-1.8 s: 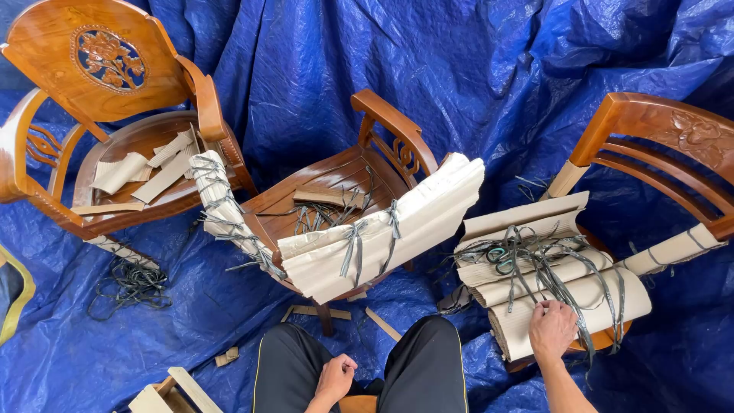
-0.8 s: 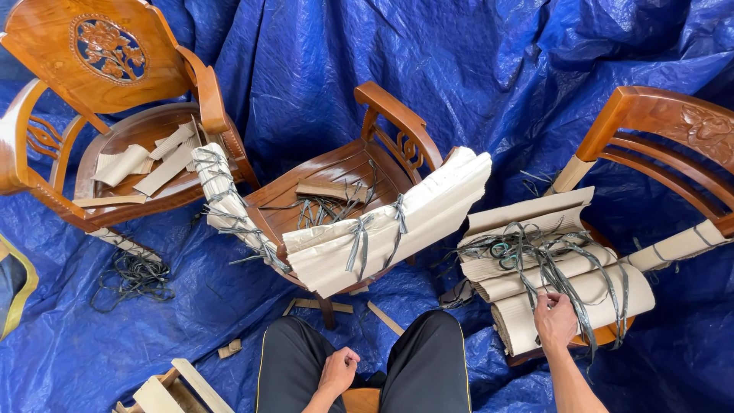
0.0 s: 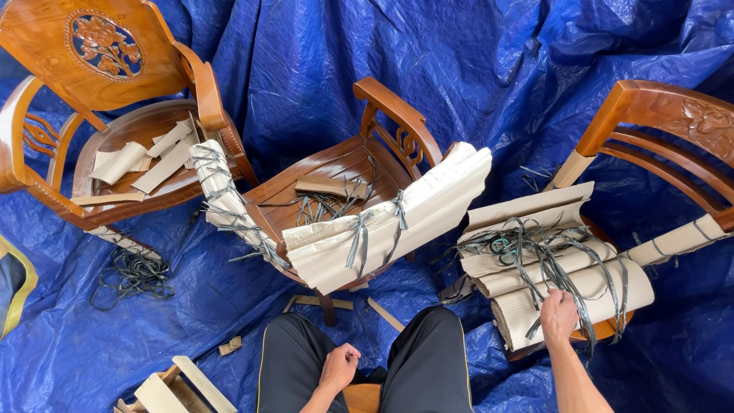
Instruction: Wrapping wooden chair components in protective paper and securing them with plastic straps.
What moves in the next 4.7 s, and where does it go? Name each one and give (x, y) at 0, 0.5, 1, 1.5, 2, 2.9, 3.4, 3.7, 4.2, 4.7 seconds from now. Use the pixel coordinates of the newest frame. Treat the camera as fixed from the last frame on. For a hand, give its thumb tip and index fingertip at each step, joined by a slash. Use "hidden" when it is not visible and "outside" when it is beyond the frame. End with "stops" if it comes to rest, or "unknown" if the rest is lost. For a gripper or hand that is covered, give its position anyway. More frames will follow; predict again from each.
short grey plastic strap: (548, 273) (556, 277) (561, 278) (595, 256) (633, 218) (491, 289) (489, 314) (473, 329) (404, 324) (371, 302)
left hand: (353, 356)/(357, 356) (354, 355)/(357, 355) (355, 356)/(358, 355) (354, 355)/(357, 356) (353, 357)/(357, 357) (492, 354)/(480, 316) (442, 370)/(437, 382) (427, 368)/(427, 333) (380, 311)/(411, 320) (374, 303)/(402, 328)
right hand: (553, 288)/(552, 291) (563, 290)/(567, 282) (564, 283)/(563, 290) (605, 259)/(596, 260) (625, 230)/(631, 218) (497, 297)/(492, 292) (508, 274)/(484, 277) (488, 285)/(467, 294) (428, 331)/(420, 347) (445, 325)/(435, 328)

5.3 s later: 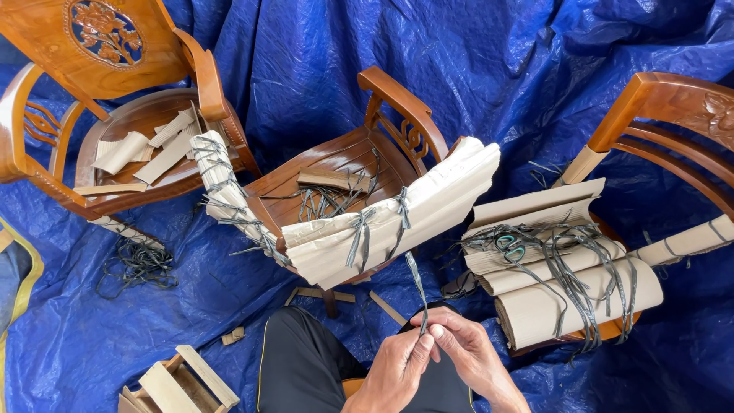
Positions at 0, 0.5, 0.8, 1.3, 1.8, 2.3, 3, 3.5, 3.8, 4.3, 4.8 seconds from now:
short grey plastic strap: (423, 321) (431, 310) (471, 301) (437, 137) (416, 150) (417, 149) (417, 147) (417, 146) (418, 145) (506, 204) hidden
left hand: (429, 332)/(433, 358) (434, 336)/(439, 347) (423, 302)/(418, 289) (426, 220)/(402, 181) (411, 219)/(396, 198) (413, 216)/(403, 187) (412, 215)/(404, 186) (414, 213)/(404, 186) (415, 211)/(405, 184) (419, 216)/(406, 169) (385, 221)/(379, 214)
right hand: (433, 328)/(416, 325) (432, 323)/(421, 330) (476, 282)/(463, 289) (437, 136)/(440, 138) (413, 148)/(419, 157) (413, 149)/(417, 158) (413, 148)/(418, 156) (414, 145)/(418, 155) (415, 144)/(419, 155) (503, 207)/(496, 212) (416, 289)/(410, 289)

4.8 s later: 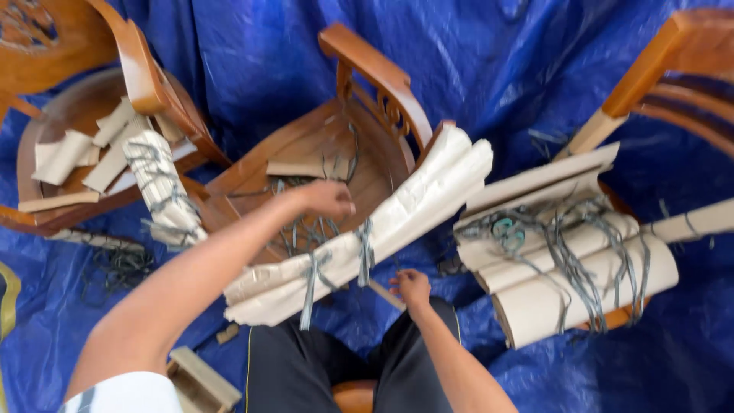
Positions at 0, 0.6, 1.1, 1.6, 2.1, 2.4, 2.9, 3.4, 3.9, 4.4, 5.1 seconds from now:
short grey plastic strap: hidden hidden hidden (358, 183) (356, 178) (399, 260) (378, 254) (388, 260) (400, 343) (408, 324) (568, 375)
left hand: (354, 210)/(349, 200) (363, 236)/(369, 227) (358, 220)/(355, 223) (339, 144)/(338, 148) (352, 155)/(343, 149) (354, 177)/(333, 166) (371, 170)/(362, 170) (370, 152)/(363, 152) outside outside (445, 333)/(442, 336)
right hand: (401, 271)/(396, 271) (385, 243)/(383, 245) (381, 253)/(384, 247) (414, 271)/(407, 269) (424, 252)/(410, 248) (422, 249)/(411, 248) (400, 217)/(390, 217) (416, 231)/(408, 230) (453, 334)/(444, 276) (518, 399)/(445, 357) (696, 293)/(675, 285)

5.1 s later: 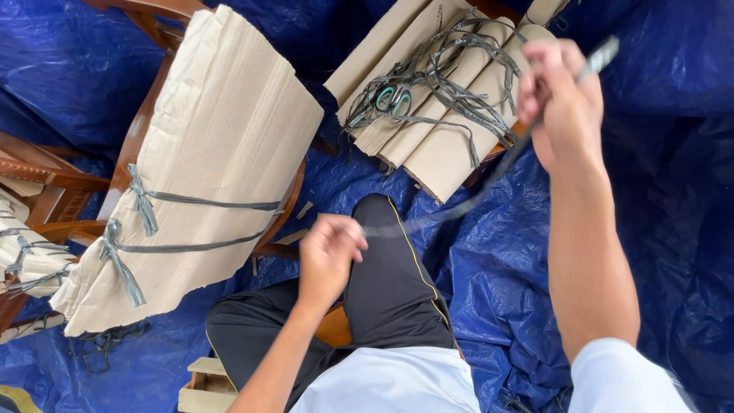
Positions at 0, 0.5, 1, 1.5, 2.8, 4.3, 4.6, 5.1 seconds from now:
long grey plastic strap: hidden hidden hidden (477, 38) (265, 325) (299, 305) (303, 303) (307, 262)
left hand: (355, 227)/(357, 231) (341, 246)/(325, 226) (345, 301)/(339, 290) (345, 302)/(342, 292) (305, 349)/(319, 355) (216, 352)/(229, 367) (210, 352)/(227, 370) (279, 294)/(288, 310)
right hand: (554, 49)/(534, 54) (445, 79)/(468, 69) (451, 107)/(460, 89) outside/(489, 6) (376, 194)/(350, 158) (374, 227)/(391, 247) (404, 218)/(401, 220) (435, 213)/(431, 214)

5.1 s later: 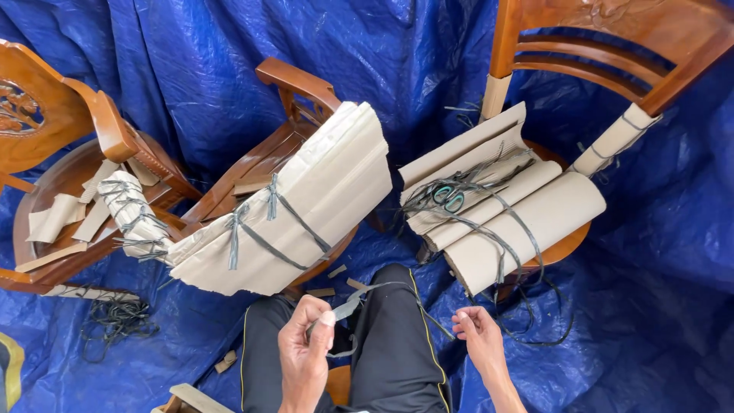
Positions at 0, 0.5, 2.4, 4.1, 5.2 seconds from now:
long grey plastic strap: (358, 298) (370, 306) hidden (370, 340) (371, 337)
bunch of grey plastic straps: (516, 247) (516, 247) (539, 333) hidden (494, 187)
right hand: (462, 314)/(458, 314) (470, 314)/(469, 310) (524, 352)/(519, 353) unknown

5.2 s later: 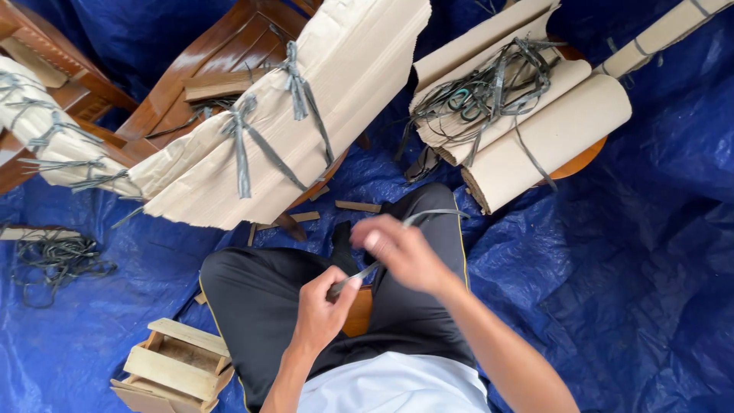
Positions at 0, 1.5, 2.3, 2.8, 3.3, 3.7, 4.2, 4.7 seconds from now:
long grey plastic strap: (373, 266) (441, 208) (334, 160) (330, 158) (383, 125) (372, 118) (368, 81) (386, 58)
left hand: (355, 280)/(342, 295) (327, 148)/(329, 142) (333, 161)/(334, 159) (325, 145)/(315, 147) (289, 39)/(290, 40) (278, 11)/outside outside outside
right hand: (374, 229)/(365, 225) (360, 167)/(356, 170) (363, 168)/(366, 157) (370, 175)/(372, 155) (435, 128)/(420, 120) (420, 88)/(407, 88) (383, 31)/(379, 34) outside

